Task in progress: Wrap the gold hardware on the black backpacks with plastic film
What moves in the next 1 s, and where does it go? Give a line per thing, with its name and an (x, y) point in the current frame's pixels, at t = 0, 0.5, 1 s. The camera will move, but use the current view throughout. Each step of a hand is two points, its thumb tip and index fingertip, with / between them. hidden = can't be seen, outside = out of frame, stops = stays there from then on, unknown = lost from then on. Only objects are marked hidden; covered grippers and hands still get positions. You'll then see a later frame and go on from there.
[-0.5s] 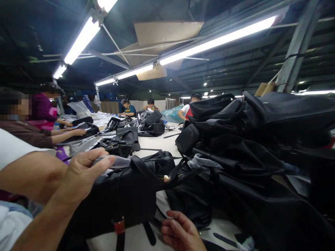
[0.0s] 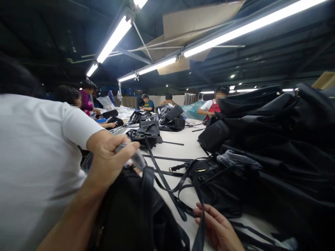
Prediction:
black backpack with gold clasp: (137, 213) (189, 177) (193, 175)
left hand: (141, 143)/(131, 155) (191, 133)/(183, 141) (196, 132)/(187, 140)

